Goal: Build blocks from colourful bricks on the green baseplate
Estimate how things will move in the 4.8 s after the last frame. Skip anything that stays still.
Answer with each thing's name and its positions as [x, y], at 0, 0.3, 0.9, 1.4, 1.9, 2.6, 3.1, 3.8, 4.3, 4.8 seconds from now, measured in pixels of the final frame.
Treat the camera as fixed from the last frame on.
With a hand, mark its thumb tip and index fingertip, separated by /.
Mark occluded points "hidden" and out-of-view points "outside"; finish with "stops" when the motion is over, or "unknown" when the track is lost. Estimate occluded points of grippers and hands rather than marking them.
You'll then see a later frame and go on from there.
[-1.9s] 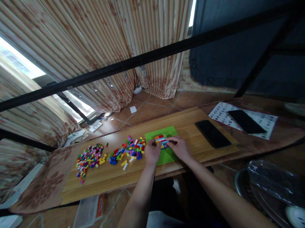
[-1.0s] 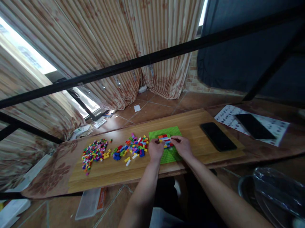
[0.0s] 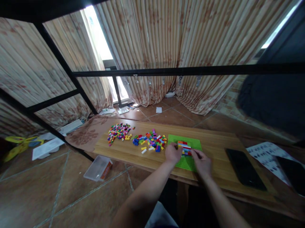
lime green brick: hidden hidden hidden hidden hidden hidden [157, 146] [183, 163] [182, 164] [185, 161]
left hand: [181, 147]/[178, 146] [172, 150]/[171, 146] [142, 149]/[142, 146] [142, 143]/[143, 139] [140, 144]/[142, 140] [139, 142]/[141, 139] [158, 149]/[159, 146] [184, 161]/[182, 160] [183, 166]/[182, 164] [182, 159]/[182, 157]
right hand: [192, 150]/[191, 150] [193, 151]/[191, 151] [193, 152]/[192, 152] [193, 152]/[192, 151] [193, 151]/[191, 150] [193, 151]/[191, 149] [201, 148]/[197, 146] [183, 166]/[182, 160] [181, 169]/[181, 163] [190, 164]/[187, 160]

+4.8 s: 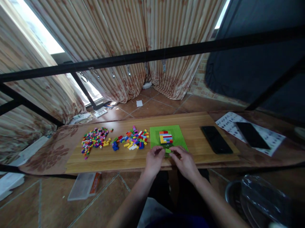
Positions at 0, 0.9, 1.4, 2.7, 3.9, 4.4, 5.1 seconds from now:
lime green brick: [168, 151] [166, 139] [166, 138] [166, 141] stops
left hand: [164, 150]/[164, 149] [164, 139]/[160, 137] [164, 139]/[161, 137] [134, 154]/[135, 151] [125, 149]/[128, 144] [127, 141]/[129, 141] [127, 140]/[127, 140]
right hand: [172, 153]/[169, 150] [169, 142]/[166, 139] [171, 137]/[173, 133] [185, 144]/[185, 139] [184, 148]/[184, 144] stops

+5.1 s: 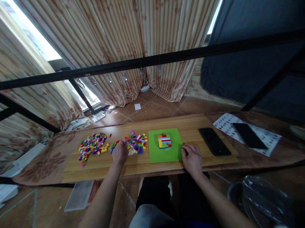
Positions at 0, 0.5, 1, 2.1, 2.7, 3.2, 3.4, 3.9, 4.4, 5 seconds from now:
small green brick: hidden hidden hidden [124, 146] [157, 148] [159, 145] [159, 145] [155, 144] [158, 143] hidden
left hand: [126, 145]/[126, 146] [122, 147]/[126, 146] [121, 148]/[122, 145] [127, 146]/[128, 144] [160, 150]/[159, 146] [161, 146]/[160, 145] [160, 146]/[159, 145] [158, 144]/[159, 144] stops

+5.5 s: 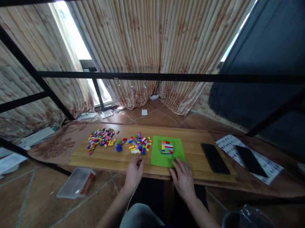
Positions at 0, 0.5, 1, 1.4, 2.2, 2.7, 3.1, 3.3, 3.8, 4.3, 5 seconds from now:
pile of larger colourful bricks: [136, 144] [136, 144] [136, 144] [137, 144] [135, 147] [137, 147] [138, 149] [135, 148] [134, 151] [134, 150] [133, 146]
left hand: [143, 161]/[143, 160] [130, 163]/[131, 160] [130, 161]/[132, 158] [124, 147]/[120, 141] [119, 144]/[118, 139] [128, 141]/[125, 136] [132, 139]/[131, 135] [126, 145]/[124, 138] [120, 149]/[115, 143] [121, 143]/[118, 139] [124, 141]/[122, 137]
right hand: [172, 170]/[172, 162] [171, 172]/[171, 165] [171, 172]/[171, 165] [140, 151]/[143, 143] [138, 130]/[141, 126] [136, 133]/[134, 136] [132, 133]/[131, 135] [134, 133]/[132, 136] [127, 138]/[127, 138] [129, 137]/[128, 137] [136, 139]/[135, 138]

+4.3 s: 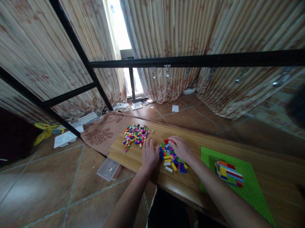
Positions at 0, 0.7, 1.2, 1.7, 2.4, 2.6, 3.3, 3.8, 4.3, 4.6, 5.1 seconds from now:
orange brick: hidden hidden hidden hidden [175, 145] [176, 151] [197, 164] [220, 179] [260, 196] [253, 186] [242, 182]
pile of larger colourful bricks: [172, 158] [174, 155] [173, 154] [171, 153] [167, 152] [169, 150] [173, 149] [174, 151] [173, 150] [173, 153] [173, 153]
left hand: [158, 146]/[154, 139] [161, 144]/[158, 138] [162, 134]/[161, 132] [160, 146]/[159, 141] [175, 167]/[170, 148] [175, 167]/[171, 150] [185, 167]/[188, 158] [182, 154]/[186, 149] [186, 156]/[188, 150] [218, 174]/[218, 164] [231, 174]/[225, 164]
right hand: [169, 141]/[167, 140] [184, 149]/[179, 147] [196, 161]/[190, 157] [182, 147]/[178, 144] [173, 146]/[172, 145] [175, 152]/[173, 152] [185, 162]/[182, 163] [226, 180]/[216, 173] [260, 195]/[250, 186] [257, 188]/[253, 186] [247, 181]/[241, 179]

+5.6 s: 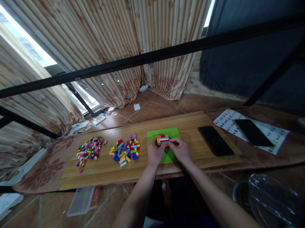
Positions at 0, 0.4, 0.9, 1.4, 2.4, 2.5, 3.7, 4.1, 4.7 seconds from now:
light blue brick: hidden hidden hidden hidden hidden hidden [154, 172] [159, 187] [168, 217]
left hand: [165, 143]/[160, 138] [165, 143]/[161, 139] [157, 146]/[153, 141] [161, 149]/[157, 142] [105, 162]/[105, 157] [104, 159]/[106, 154] stops
right hand: [169, 143]/[168, 143] [168, 142]/[169, 142] [179, 141]/[177, 141] [171, 141]/[170, 136] [153, 153]/[156, 137] [150, 151]/[151, 137] [154, 175]/[156, 175] unknown

